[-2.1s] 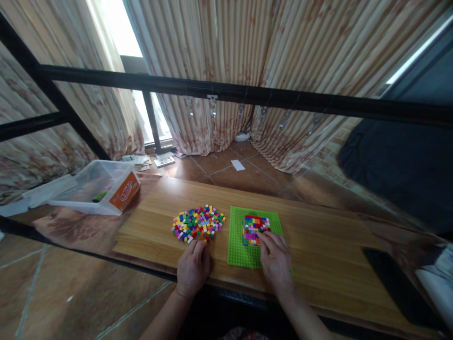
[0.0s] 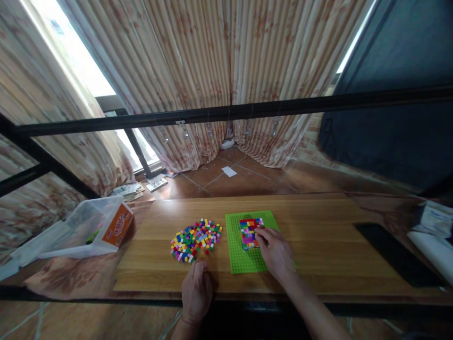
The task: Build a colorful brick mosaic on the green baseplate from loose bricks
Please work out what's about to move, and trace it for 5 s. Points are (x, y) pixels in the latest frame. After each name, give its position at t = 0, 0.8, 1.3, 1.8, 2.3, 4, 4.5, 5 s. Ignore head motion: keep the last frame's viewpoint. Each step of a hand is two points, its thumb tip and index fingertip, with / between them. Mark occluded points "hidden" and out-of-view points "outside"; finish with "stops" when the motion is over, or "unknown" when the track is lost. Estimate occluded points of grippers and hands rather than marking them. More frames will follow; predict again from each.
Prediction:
right hand: (258, 235)/(252, 232) (262, 229)/(270, 219) (259, 233)/(264, 220) (258, 234)/(262, 220) (257, 238)/(258, 227) (208, 249)/(202, 250) (194, 252)/(190, 251) (200, 243)/(200, 239)

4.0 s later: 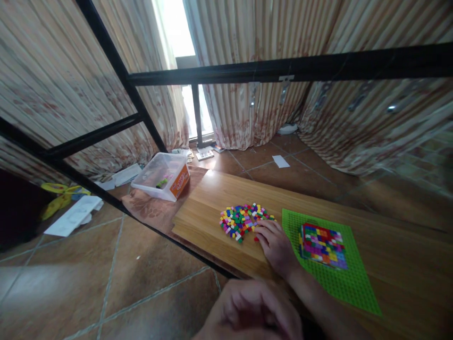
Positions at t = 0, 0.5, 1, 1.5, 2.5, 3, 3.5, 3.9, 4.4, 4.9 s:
small magenta brick: hidden hidden hidden hidden (288, 271) (292, 272) (283, 260) (283, 260) (281, 259) (289, 253)
small yellow brick: hidden hidden hidden hidden hidden (299, 281) (288, 267) (287, 267) (286, 266) (297, 261)
small lavender brick: hidden hidden hidden hidden hidden (349, 263) (335, 244) (335, 239) hidden hidden
right hand: (258, 233)/(250, 231) (243, 230)/(239, 227) (249, 223)/(249, 219) (247, 227)/(246, 227) (295, 268)/(289, 276) (352, 267)/(335, 263) (337, 247)/(328, 251) (341, 244)/(338, 241) (333, 240)/(334, 231) (355, 245)/(346, 238)

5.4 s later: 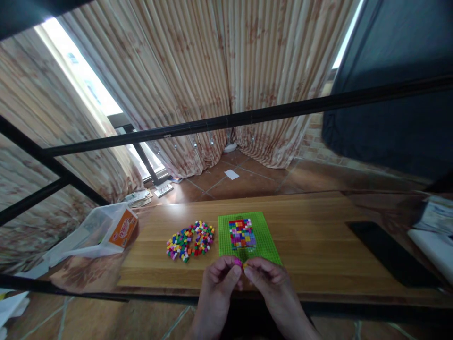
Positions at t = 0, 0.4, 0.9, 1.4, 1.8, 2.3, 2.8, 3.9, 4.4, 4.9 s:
small magenta brick: (237, 263) (226, 267) (215, 263) (214, 263) (215, 263) (216, 265) (220, 268) (253, 232) stops
small yellow brick: (245, 266) (259, 238) (251, 235) (253, 231) (251, 231) hidden hidden hidden hidden hidden
left hand: (242, 267)/(243, 269) (231, 269)/(230, 273) (218, 264)/(218, 269) (218, 265)/(217, 269) (219, 265)/(219, 270) (220, 267)/(220, 268) (221, 272)/(225, 271) stops
right hand: (244, 268)/(243, 277) (261, 239)/(258, 241) (251, 234)/(253, 240) (253, 229)/(256, 233) (250, 230)/(255, 233) (256, 246)/(256, 250) (221, 271)/(218, 269) (254, 235)/(255, 235) stops

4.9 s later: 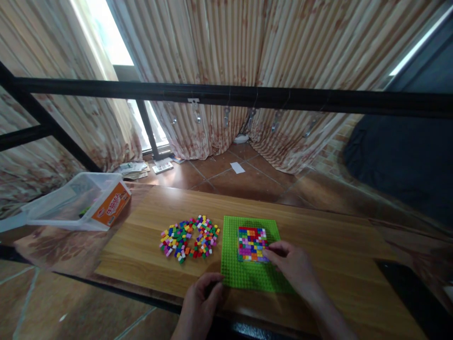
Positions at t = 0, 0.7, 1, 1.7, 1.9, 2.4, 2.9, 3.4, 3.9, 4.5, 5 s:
left hand: (223, 284)/(226, 280) (226, 283)/(230, 257) (225, 284)/(233, 258) (205, 269)/(211, 257) (200, 255)/(209, 248) (198, 244)/(204, 243) (195, 243)/(195, 243) (190, 239)/(192, 244) (256, 260)/(257, 265) (262, 257)/(265, 258) (261, 256)/(265, 254)
right hand: (264, 250)/(266, 252) (262, 249)/(265, 253) (259, 249)/(266, 252) (283, 255)/(280, 259) (300, 273)/(295, 271) (295, 279)/(292, 275) (296, 279)/(293, 275) (295, 280)/(292, 276) (298, 277)/(292, 277) stops

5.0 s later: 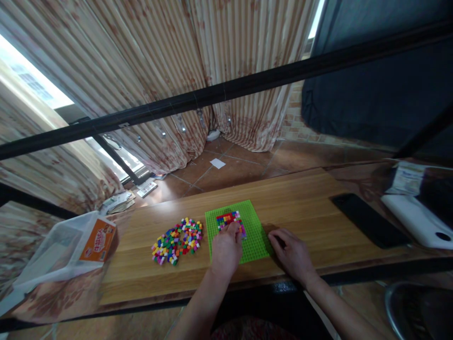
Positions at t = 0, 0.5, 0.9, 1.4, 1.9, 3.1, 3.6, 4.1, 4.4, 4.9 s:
left hand: (237, 233)/(241, 230) (239, 234)/(243, 237) (239, 233)/(242, 236) (238, 229)/(241, 230) (236, 234)/(242, 230) (190, 258)/(195, 256) (229, 241)/(234, 239) (240, 230)/(243, 231) (239, 231)/(243, 234) (241, 235)/(244, 234)

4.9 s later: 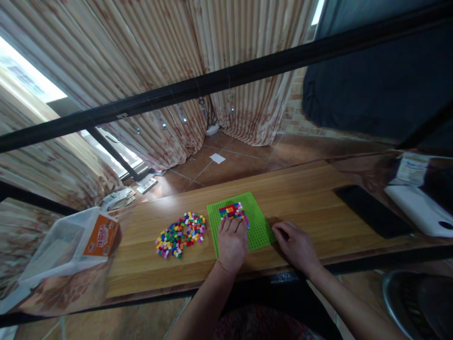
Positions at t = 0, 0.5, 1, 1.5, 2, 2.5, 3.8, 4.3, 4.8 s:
small red brick: hidden hidden hidden hidden (191, 228) (235, 220) (241, 217) hidden hidden
left hand: (245, 227)/(248, 226) (242, 234)/(245, 226) (187, 239)/(189, 232) (188, 236)/(189, 233) (192, 232)/(196, 228) (234, 227)/(240, 223) (238, 222)/(245, 223) (239, 222)/(245, 228) (216, 253)/(222, 248)

